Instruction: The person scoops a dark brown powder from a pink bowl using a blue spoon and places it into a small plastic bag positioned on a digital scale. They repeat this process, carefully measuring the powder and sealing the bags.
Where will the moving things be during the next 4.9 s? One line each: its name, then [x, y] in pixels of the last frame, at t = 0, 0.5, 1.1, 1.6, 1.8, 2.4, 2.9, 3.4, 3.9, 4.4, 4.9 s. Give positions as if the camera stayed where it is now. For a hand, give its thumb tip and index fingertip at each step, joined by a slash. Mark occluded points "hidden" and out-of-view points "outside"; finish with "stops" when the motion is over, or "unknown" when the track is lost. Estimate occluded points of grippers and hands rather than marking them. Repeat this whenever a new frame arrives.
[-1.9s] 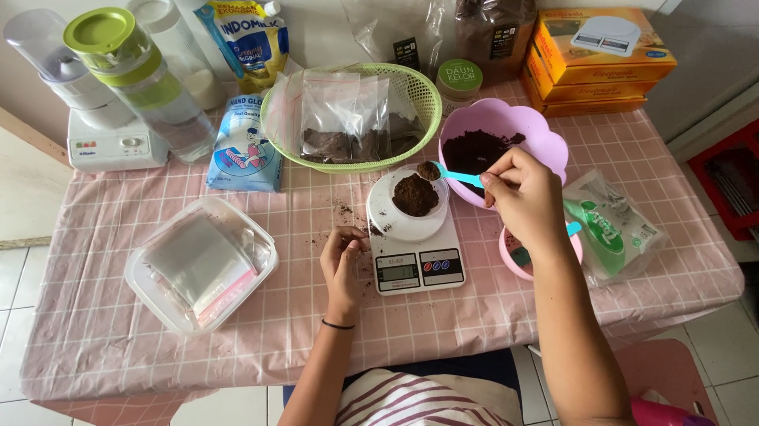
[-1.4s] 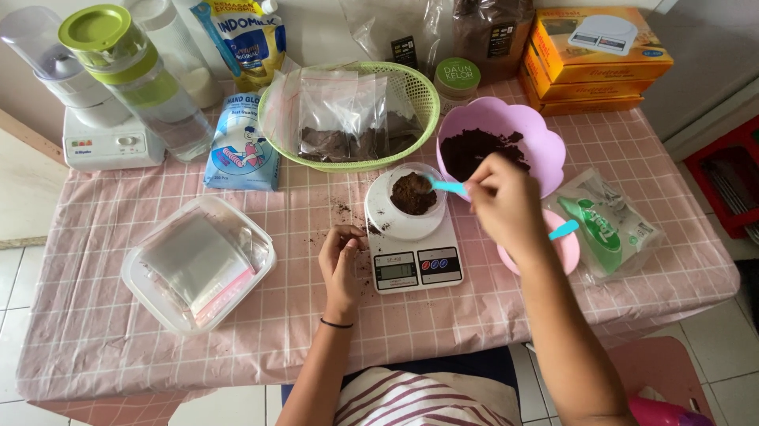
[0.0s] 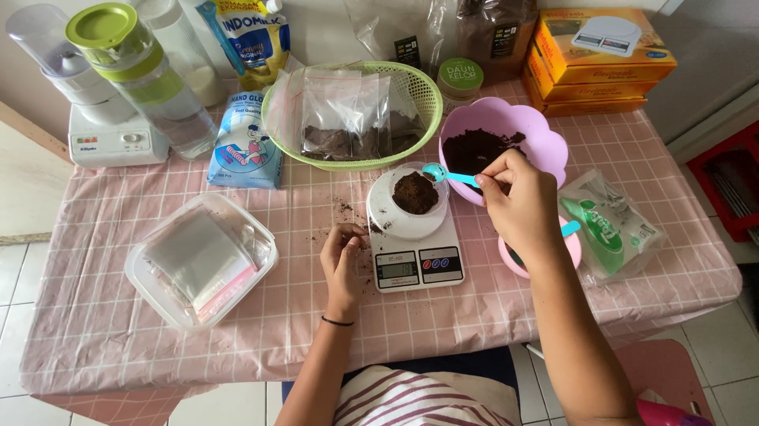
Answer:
short blue measuring spoon: [449, 175] [453, 168] [445, 177] [442, 185] [440, 186] [488, 144] [477, 174] [484, 162] [444, 182] [423, 184] [418, 187]
right hand: [483, 178]/[484, 180] [486, 170]/[488, 171] [474, 176]/[481, 179] [470, 184]/[474, 188] [468, 185]/[473, 189] [517, 153]/[521, 159] [499, 175]/[500, 176] [517, 164]/[520, 167] [467, 186]/[471, 184] [444, 189]/[446, 186] [435, 197]/[437, 197]

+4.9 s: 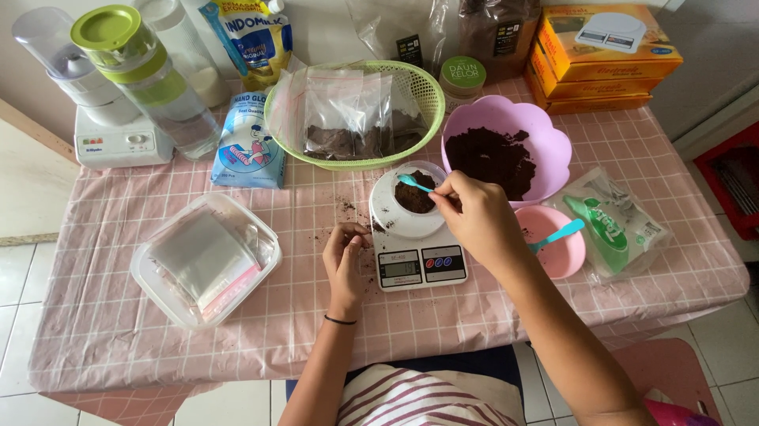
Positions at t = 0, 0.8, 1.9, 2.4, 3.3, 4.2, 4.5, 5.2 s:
short blue measuring spoon: [420, 186] [497, 180] [447, 181] [454, 174] [439, 179] [504, 176] [485, 189] [489, 190]
left hand: [357, 235]/[367, 233] [355, 236]/[367, 233] [359, 235]/[369, 233] [358, 235]/[368, 233] [355, 235]/[367, 233] [358, 232]/[368, 232] [306, 253]/[297, 233] [239, 283]/[233, 271]
right hand: [437, 196]/[438, 195] [516, 175]/[520, 177] [477, 186]/[475, 188] [478, 179]/[481, 183] [456, 202]/[462, 208] [525, 179]/[530, 182] [501, 194]/[502, 192] [391, 230]/[391, 235]

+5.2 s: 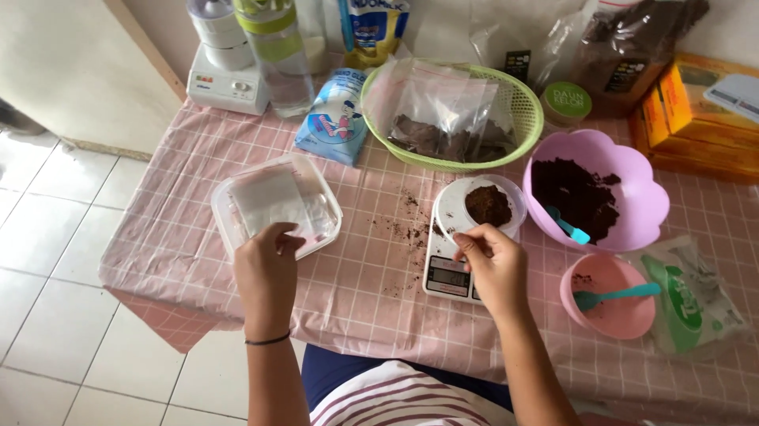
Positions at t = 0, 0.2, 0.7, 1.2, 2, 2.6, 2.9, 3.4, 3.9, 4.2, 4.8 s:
small clear zip bag: [268, 204] [273, 200] [413, 234] [411, 232] [410, 212] [417, 234] [425, 228] [431, 234] [415, 235] [412, 236] [426, 236]
left hand: [297, 242]/[295, 229] [302, 223]/[290, 201] [427, 246]/[416, 224] [438, 243]/[413, 232] [460, 256]/[427, 238] [468, 263]/[435, 242] [459, 261]/[433, 235] [455, 260]/[456, 282] [442, 264]/[432, 281] [442, 269]/[429, 283] [449, 277]/[431, 288]
right hand: [457, 236]/[455, 241] [436, 246]/[445, 248] [420, 261]/[420, 247] [447, 246]/[449, 241] [441, 258]/[441, 260] [456, 264]/[446, 264] [454, 265]/[444, 270] [462, 263]/[456, 281] [462, 264]/[461, 283] [459, 266]/[459, 286] [448, 268]/[448, 285]

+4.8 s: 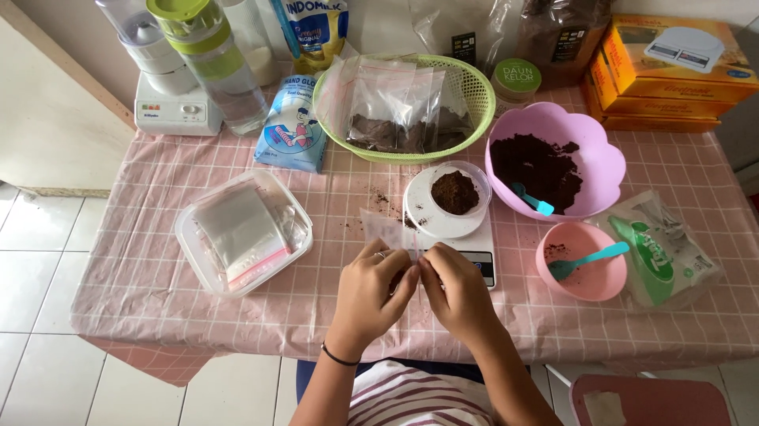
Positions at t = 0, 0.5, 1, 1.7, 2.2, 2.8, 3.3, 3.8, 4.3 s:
small clear zip bag: [393, 233] [420, 244] [418, 247] [406, 249] [410, 252] [406, 241] [406, 244] [434, 251] [426, 251]
left hand: [419, 271]/[405, 284] [416, 270]/[416, 283] [418, 268]/[413, 296] [379, 265]/[375, 288] [414, 299]/[402, 310] [371, 249]/[384, 239] [379, 239]/[386, 248] [373, 215]/[377, 218] [381, 211]/[390, 230]
right hand: [419, 261]/[422, 277] [428, 263]/[425, 280] [423, 264]/[421, 289] [435, 270]/[441, 286] [423, 250]/[440, 245] [438, 244]/[446, 263] [435, 242]/[443, 258] [434, 245]/[455, 246] [440, 245]/[462, 247]

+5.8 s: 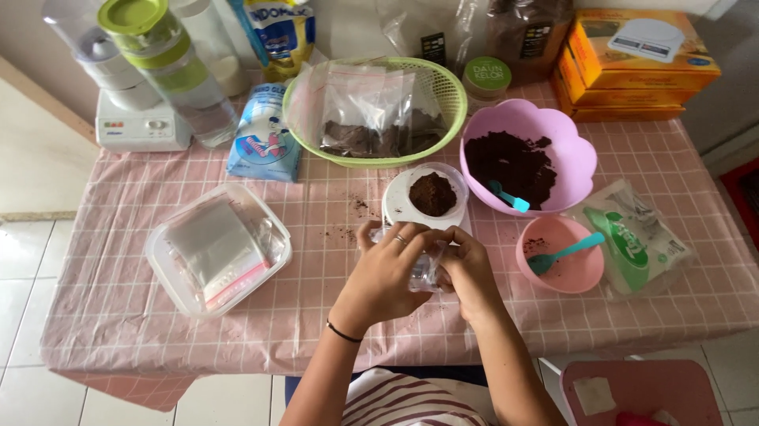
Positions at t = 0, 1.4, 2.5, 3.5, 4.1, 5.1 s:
long teal plastic spoon: [566, 252] [566, 252] [555, 210] [475, 189] [460, 214] [464, 207]
small clear zip bag: [417, 260] [421, 263] [406, 249] [397, 239] [408, 245] [399, 219]
left hand: [430, 299]/[434, 244] [423, 281]/[431, 234] [413, 263]/[408, 218] [406, 256]/[397, 217] [414, 263]/[410, 226] [408, 240]/[398, 195]
right hand: [427, 245]/[432, 248] [492, 238]/[489, 256] [552, 221]/[553, 202] [487, 192]/[485, 187] [471, 218]/[465, 214] [484, 213]/[481, 210]

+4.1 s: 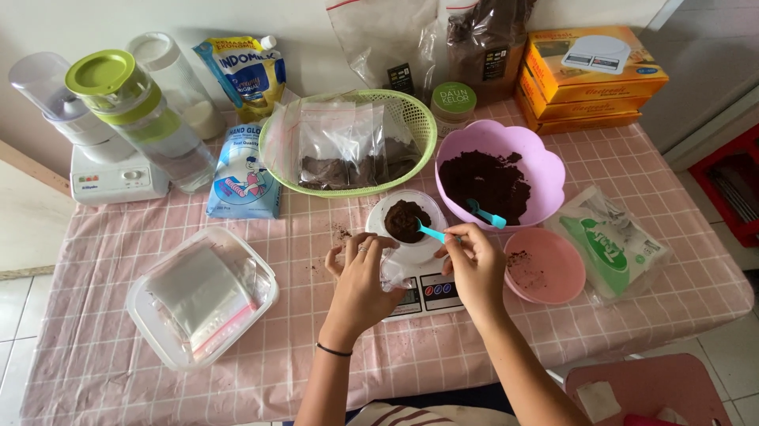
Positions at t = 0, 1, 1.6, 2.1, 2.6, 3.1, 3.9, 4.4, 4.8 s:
long teal plastic spoon: [440, 235] [443, 228] [421, 235] [435, 218] [436, 233] [427, 249] [440, 237] [409, 255] [429, 232]
small clear zip bag: [393, 271] [381, 246] [389, 232] [386, 232] [380, 248] [392, 257] [387, 241] [390, 239] [384, 239]
left hand: [401, 288]/[393, 252] [393, 266]/[378, 223] [393, 252]/[381, 212] [390, 255]/[381, 217] [398, 265]/[382, 230] [411, 274]/[398, 237] [396, 263]/[380, 225] stops
right hand: [451, 239]/[445, 235] [464, 232]/[460, 229] [433, 242]/[428, 236] [461, 231]/[454, 220] [447, 243]/[440, 228] [437, 255]/[432, 250] [457, 244]/[456, 240] [418, 269]/[412, 252] [452, 253]/[446, 240]

